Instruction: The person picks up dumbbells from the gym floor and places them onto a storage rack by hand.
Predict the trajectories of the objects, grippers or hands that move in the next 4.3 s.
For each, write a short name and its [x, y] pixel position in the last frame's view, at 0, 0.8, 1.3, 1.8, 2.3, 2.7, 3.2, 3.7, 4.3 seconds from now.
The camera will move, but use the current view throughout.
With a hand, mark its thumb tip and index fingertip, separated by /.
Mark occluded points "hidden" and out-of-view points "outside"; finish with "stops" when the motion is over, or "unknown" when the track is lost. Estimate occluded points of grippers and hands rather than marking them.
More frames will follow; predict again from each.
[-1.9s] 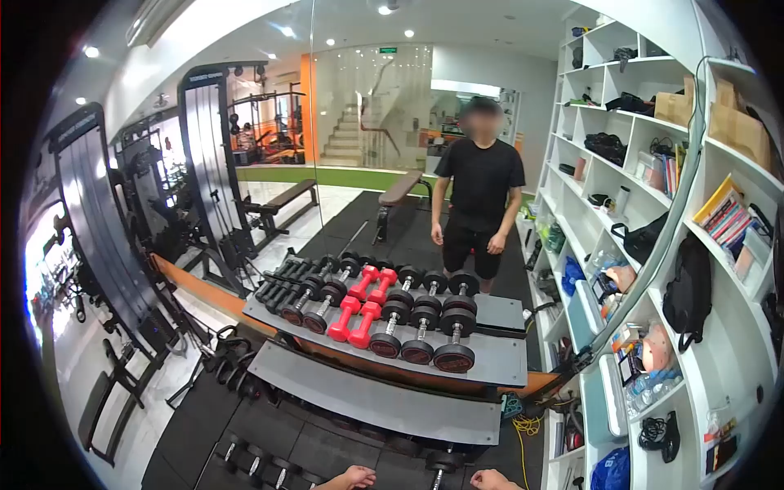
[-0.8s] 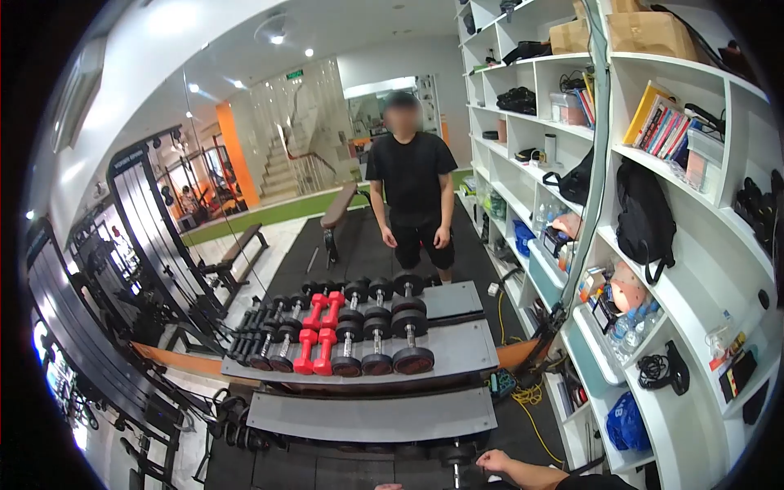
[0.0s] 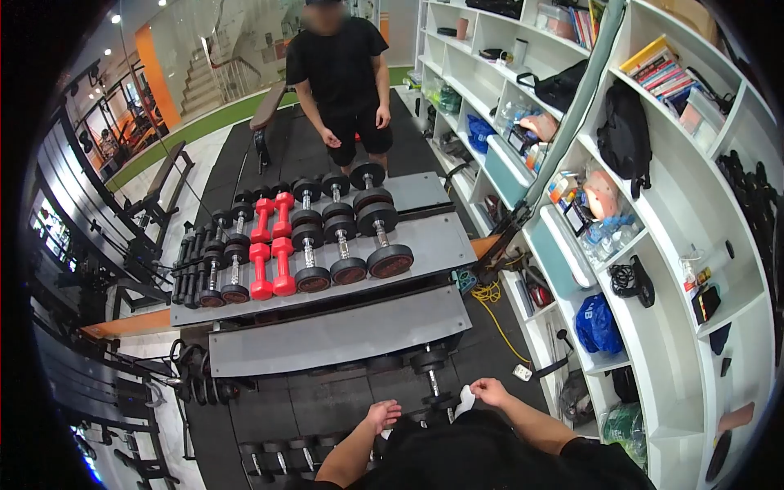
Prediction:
left hand: [393, 402]/[396, 403] [441, 396]/[439, 398] [447, 385]/[447, 387] [445, 370]/[444, 372] [395, 352]/[397, 355] [370, 358]/[372, 361] [363, 355]/[365, 358] [397, 366]/[399, 368] [430, 370]/[431, 372]
right hand: [472, 388]/[472, 388] [498, 356]/[496, 358] [512, 366]/[509, 369] [530, 366]/[528, 367] [503, 369]/[500, 369] [500, 391]/[498, 391] [493, 375]/[492, 376] [477, 363]/[476, 364] [467, 369]/[466, 371]

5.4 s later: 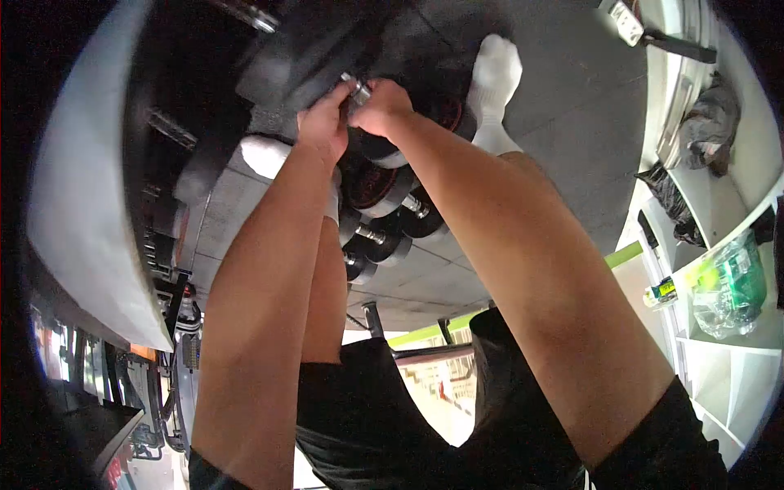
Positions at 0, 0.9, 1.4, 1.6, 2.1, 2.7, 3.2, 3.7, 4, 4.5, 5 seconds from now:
large black dumbbell: [355, 91] [365, 161] outside hidden hidden hidden hidden hidden hidden hidden hidden
left hand: [344, 84]/[340, 82] [361, 117]/[365, 122] outside unknown
right hand: [359, 121]/[368, 94] [367, 160]/[378, 152] outside unknown

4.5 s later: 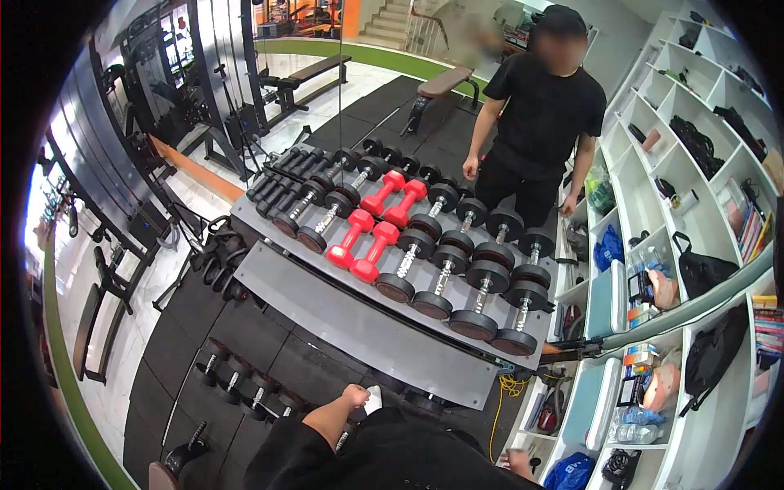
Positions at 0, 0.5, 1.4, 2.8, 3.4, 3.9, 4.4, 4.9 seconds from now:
left hand: [368, 393]/[368, 396] [386, 456]/[386, 457] outside outside outside outside outside outside
right hand: [508, 451]/[504, 453] [520, 462]/[519, 463] [521, 469]/[519, 469] outside outside outside outside outside

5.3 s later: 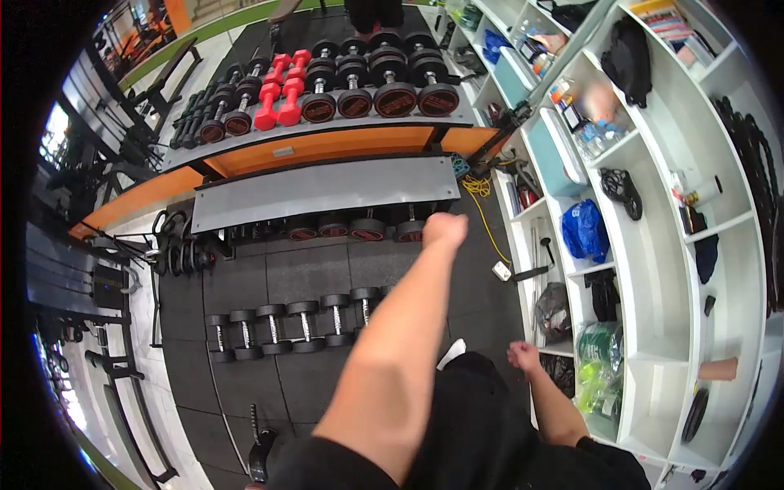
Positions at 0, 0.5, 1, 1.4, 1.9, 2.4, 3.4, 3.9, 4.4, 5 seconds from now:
left hand: [459, 224]/[458, 229] [359, 378]/[361, 383] [379, 365]/[381, 366] [409, 374]/[409, 374] [389, 383]/[391, 385] [352, 346]/[354, 347] [356, 372]/[358, 373] [403, 339]/[403, 340] [388, 329]/[388, 331] [358, 366]/[360, 367]
right hand: [512, 345]/[510, 347] [476, 329]/[475, 328] [508, 328]/[507, 330] [510, 311]/[509, 313] [508, 309]/[506, 311] [520, 326]/[516, 326] [517, 294]/[514, 294] [522, 283]/[519, 285] [486, 274]/[483, 275] [507, 299]/[506, 301]

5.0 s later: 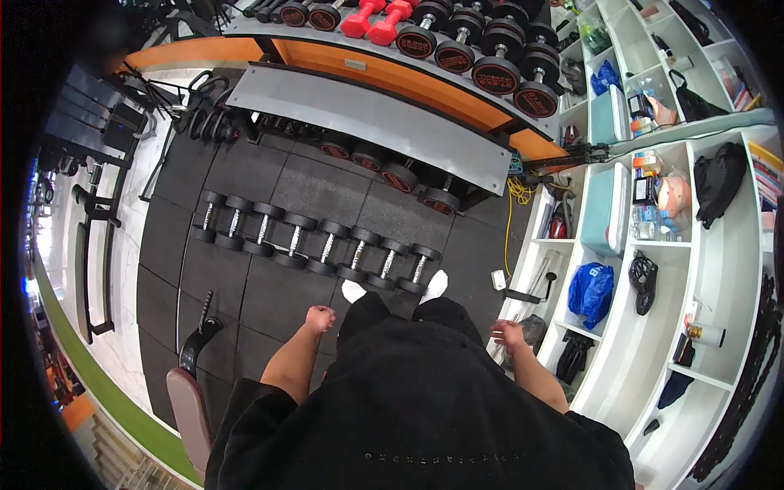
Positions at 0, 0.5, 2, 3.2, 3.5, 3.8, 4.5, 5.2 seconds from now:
black dumbbell with chrome handle: [419, 269] [419, 269] [416, 270] [488, 159] [495, 166] [500, 163] stops
left hand: [332, 311]/[333, 311] [341, 280]/[342, 281] [419, 274]/[417, 275] [491, 164]/[484, 167] [498, 169]/[494, 171] [503, 160]/[499, 164] [499, 170]/[496, 170] [380, 274]/[380, 278]
right hand: [499, 320]/[496, 321] [512, 303]/[508, 302] [412, 259]/[416, 263] [480, 149]/[484, 152] [492, 150]/[496, 152] [499, 148]/[503, 151] [490, 150]/[494, 151] [529, 231]/[529, 235]

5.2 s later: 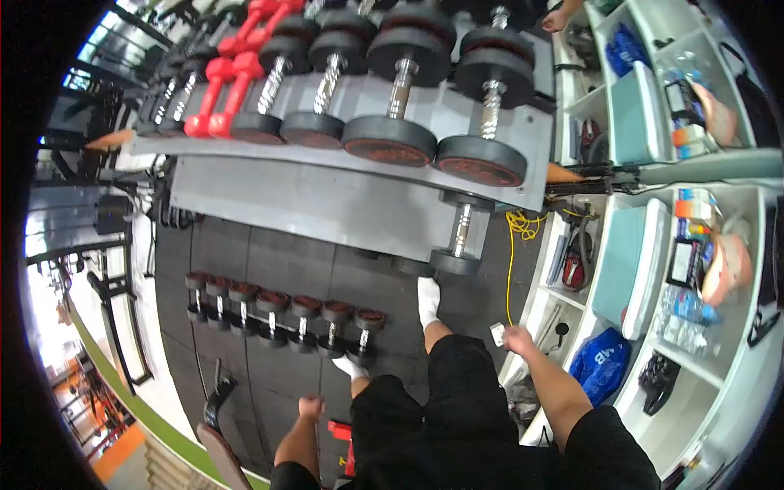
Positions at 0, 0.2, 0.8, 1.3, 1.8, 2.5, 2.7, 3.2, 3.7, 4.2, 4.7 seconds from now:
left hand: [322, 394]/[322, 397] [310, 411]/[311, 409] [272, 437]/[273, 434] [299, 462]/[300, 459] [301, 474]/[302, 470] [261, 438]/[264, 437] [256, 426]/[260, 425] [267, 436]/[270, 435] [283, 445]/[285, 443] [284, 436]/[287, 435] [276, 407]/[279, 404]
right hand: [504, 331]/[505, 335] [505, 389]/[506, 391] [442, 437]/[440, 434] [431, 469]/[429, 467] [434, 479]/[434, 477] [395, 489]/[394, 487] outside [394, 489]/[392, 487] [424, 462]/[422, 460] [429, 448]/[426, 448] [368, 419]/[368, 416]

